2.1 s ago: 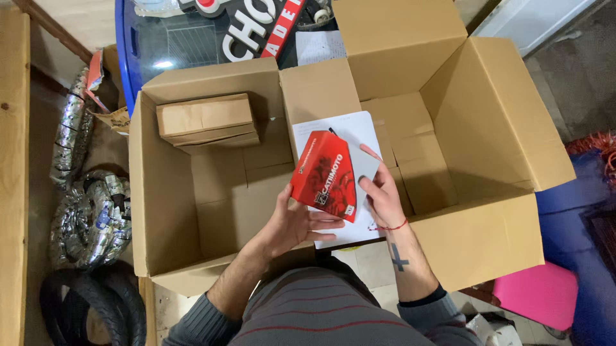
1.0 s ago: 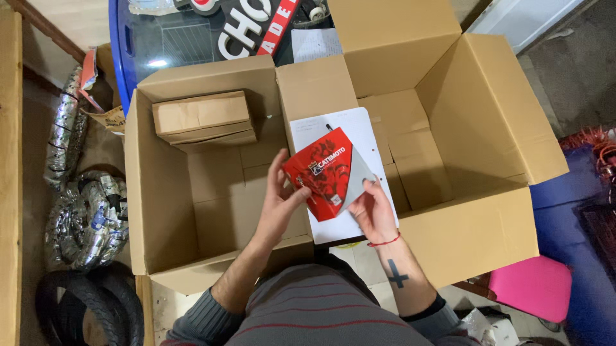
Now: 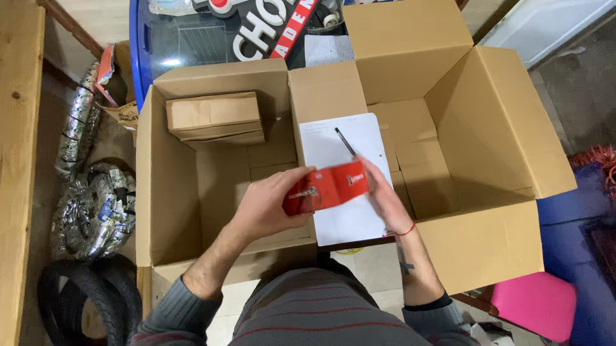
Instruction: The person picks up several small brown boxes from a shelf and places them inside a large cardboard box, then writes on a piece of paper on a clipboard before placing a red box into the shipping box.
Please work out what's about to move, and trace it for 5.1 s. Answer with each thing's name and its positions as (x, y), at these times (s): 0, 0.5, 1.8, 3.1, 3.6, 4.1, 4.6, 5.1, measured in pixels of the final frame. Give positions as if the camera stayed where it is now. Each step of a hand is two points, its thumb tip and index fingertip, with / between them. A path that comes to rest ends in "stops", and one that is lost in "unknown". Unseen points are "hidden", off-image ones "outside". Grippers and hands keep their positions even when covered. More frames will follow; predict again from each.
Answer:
red and grey Catimoto box: (325, 188) (334, 191) (345, 168) (341, 185) (340, 180) stops
left hand: (307, 216)/(310, 168) (310, 207)/(321, 175) (354, 231)/(324, 173) (324, 207)/(325, 165) (324, 201)/(326, 163) (323, 203)/(325, 166) (322, 202)/(326, 165) (339, 204)/(340, 187)
right hand: (382, 191)/(357, 158) (335, 201)/(350, 173) (339, 198)/(366, 189) (343, 206)/(370, 170) (354, 203)/(360, 162) (377, 188)/(379, 178) (371, 189)/(363, 164) (355, 196)/(361, 166)

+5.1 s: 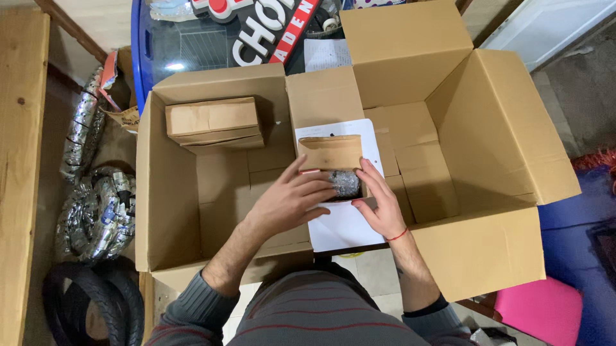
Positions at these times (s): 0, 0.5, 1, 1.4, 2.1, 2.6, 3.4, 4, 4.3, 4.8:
left hand: (334, 209)/(335, 193) (297, 194)/(300, 173) (299, 194)/(298, 173) (288, 206)/(281, 175) (305, 203)/(311, 183) (306, 203)/(310, 183) (294, 176)/(292, 149) (312, 191)/(317, 184) (315, 199)/(318, 193) (312, 202)/(316, 195)
right hand: (350, 201)/(356, 171) (344, 206)/(362, 167) (343, 204)/(364, 166) (344, 205)/(366, 167) (344, 204)/(366, 165) (350, 203)/(385, 163) (354, 201)/(360, 180) (383, 194)/(384, 170) (357, 197)/(357, 187) (360, 197)/(358, 191)

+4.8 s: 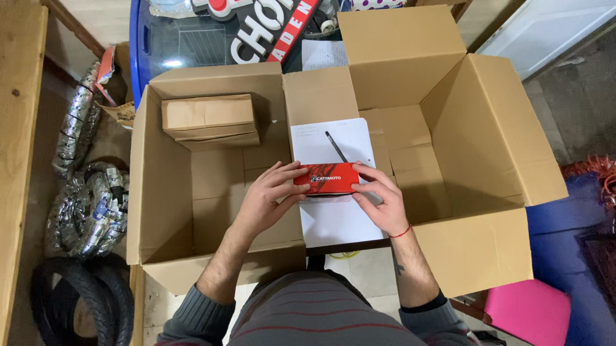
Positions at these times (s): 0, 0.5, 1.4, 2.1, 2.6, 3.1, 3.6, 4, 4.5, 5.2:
red and grey Catimoto box: (326, 180) (326, 180) (318, 176) (328, 205) stops
black pen: (338, 149) (338, 149) (338, 149) (338, 149) (338, 149) (334, 151) (345, 125) (330, 120) stops
left hand: (305, 196)/(310, 189) (315, 203)/(308, 191) (304, 174)/(285, 148) (308, 206)/(300, 199) (310, 207)/(296, 199) (295, 167)/(297, 150) stops
right hand: (353, 193)/(351, 186) (349, 196)/(353, 185) (340, 198)/(350, 164) (347, 193)/(348, 183) (350, 190)/(349, 186) (339, 164)/(337, 151) (335, 133)/(336, 130) (318, 128)/(314, 125) (319, 131)/(318, 127) (319, 132)/(318, 129)

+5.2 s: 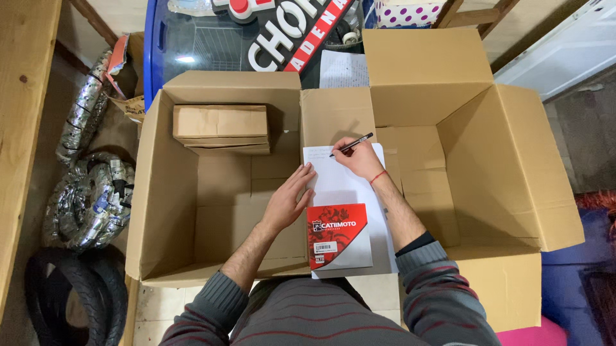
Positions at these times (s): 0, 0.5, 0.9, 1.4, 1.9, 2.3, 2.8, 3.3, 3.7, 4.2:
red and grey Catimoto box: (339, 236) (339, 236) (339, 236) (339, 236) (340, 235) (340, 232) (340, 234) (291, 210) (256, 207) (231, 209)
black pen: (351, 144) (352, 143) (360, 131) (358, 173) (356, 181) stops
left hand: (310, 191)/(316, 173) (309, 191)/(315, 172) (310, 191)/(316, 172) (312, 205)/(316, 186) (316, 288)/(323, 212) (318, 277)/(328, 216) (319, 284)/(324, 220) (290, 263)/(269, 206) (252, 259)/(232, 202) (206, 257)/(204, 199)
right hand: (334, 154)/(334, 150) (335, 151)/(334, 148) (346, 141)/(341, 138) (363, 191)/(363, 179) (360, 195)/(363, 178) (362, 198)/(364, 182) (366, 199)/(368, 184) (367, 199)/(365, 189) (290, 230)/(297, 215) (239, 220)/(248, 218)

